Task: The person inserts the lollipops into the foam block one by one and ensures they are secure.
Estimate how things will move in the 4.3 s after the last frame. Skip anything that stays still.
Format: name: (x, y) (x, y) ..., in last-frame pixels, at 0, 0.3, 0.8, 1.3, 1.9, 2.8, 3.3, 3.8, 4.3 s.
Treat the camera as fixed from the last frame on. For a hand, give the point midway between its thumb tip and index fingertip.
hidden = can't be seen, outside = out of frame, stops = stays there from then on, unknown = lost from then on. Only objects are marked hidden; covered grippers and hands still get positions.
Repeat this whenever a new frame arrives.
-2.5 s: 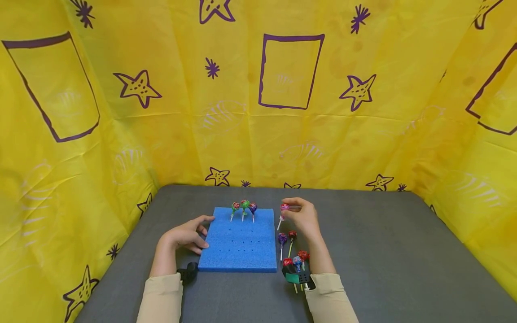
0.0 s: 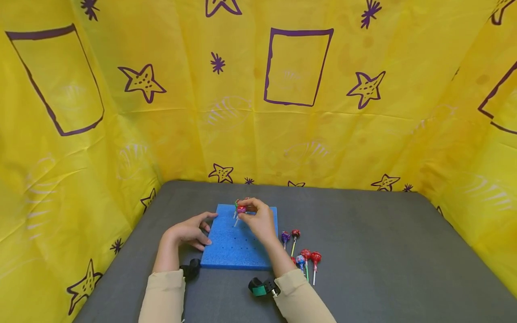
right hand: (234, 210) (232, 211) (231, 214) (230, 214) (232, 212) (237, 211) (256, 207) (280, 208) (300, 214)

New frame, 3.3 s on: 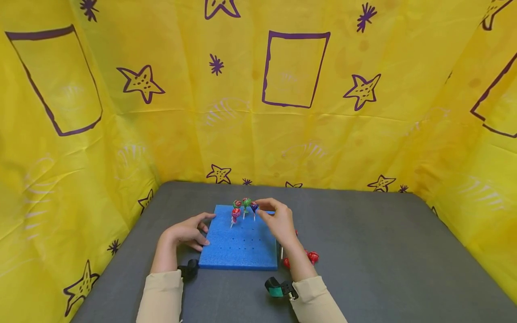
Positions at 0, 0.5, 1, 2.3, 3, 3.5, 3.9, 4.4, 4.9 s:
dark red lollipop with yellow-green stick: (293, 236) (293, 236) (293, 236) (292, 236) (293, 235) (296, 229) (296, 222) (292, 216) (284, 212)
right hand: (254, 208) (278, 208) (298, 215) (288, 235) (289, 234) (292, 228) (293, 220) (289, 214) (280, 211)

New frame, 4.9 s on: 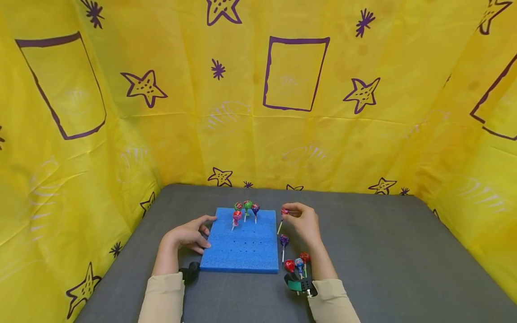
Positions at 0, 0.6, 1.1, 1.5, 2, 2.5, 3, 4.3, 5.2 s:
dark red lollipop with yellow-green stick: (284, 214) (269, 213) (261, 214) (255, 216) (251, 216) (250, 217) (248, 218) stops
right hand: (280, 213) (266, 211) (256, 212) (250, 213) (247, 214) (246, 216) (243, 217) (242, 218) (281, 213)

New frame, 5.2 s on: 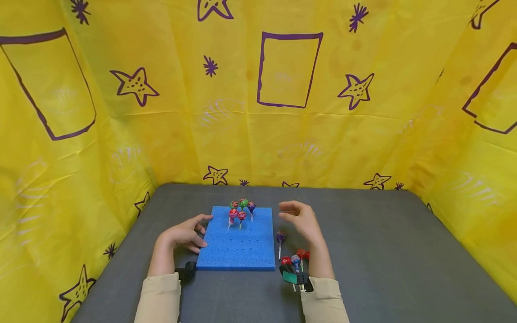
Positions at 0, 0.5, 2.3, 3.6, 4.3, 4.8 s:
purple lollipop with white stick: (279, 239) (279, 239) (280, 239) (281, 232) (280, 219) (278, 214)
right hand: (277, 211) (286, 216) (277, 238) (279, 231) (278, 216) (274, 213)

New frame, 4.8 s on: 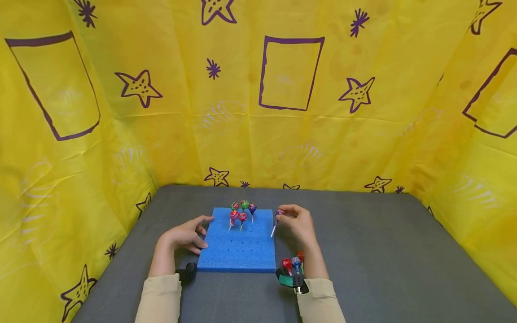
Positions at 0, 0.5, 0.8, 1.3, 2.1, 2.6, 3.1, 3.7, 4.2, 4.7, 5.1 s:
purple lollipop with white stick: (279, 215) (272, 215) (270, 215) (264, 215) (260, 216) (258, 217) (256, 218) (253, 221) stops
right hand: (275, 214) (269, 213) (266, 212) (260, 213) (255, 215) (253, 216) (251, 216) (247, 220) (246, 220) (247, 219) (250, 217)

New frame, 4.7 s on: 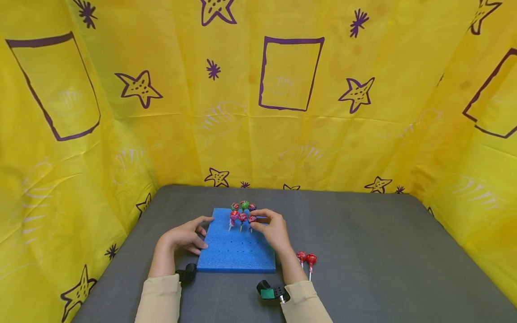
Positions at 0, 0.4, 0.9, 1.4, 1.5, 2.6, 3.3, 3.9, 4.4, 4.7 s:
red lollipop with white stick: (311, 261) (311, 261) (311, 261) (311, 261) (311, 261) (311, 261) (312, 260) (312, 260) (313, 254) (313, 249)
right hand: (247, 220) (250, 218) (264, 215) (294, 222) (300, 226) (311, 255) (308, 258) (309, 258) (312, 253) (313, 248)

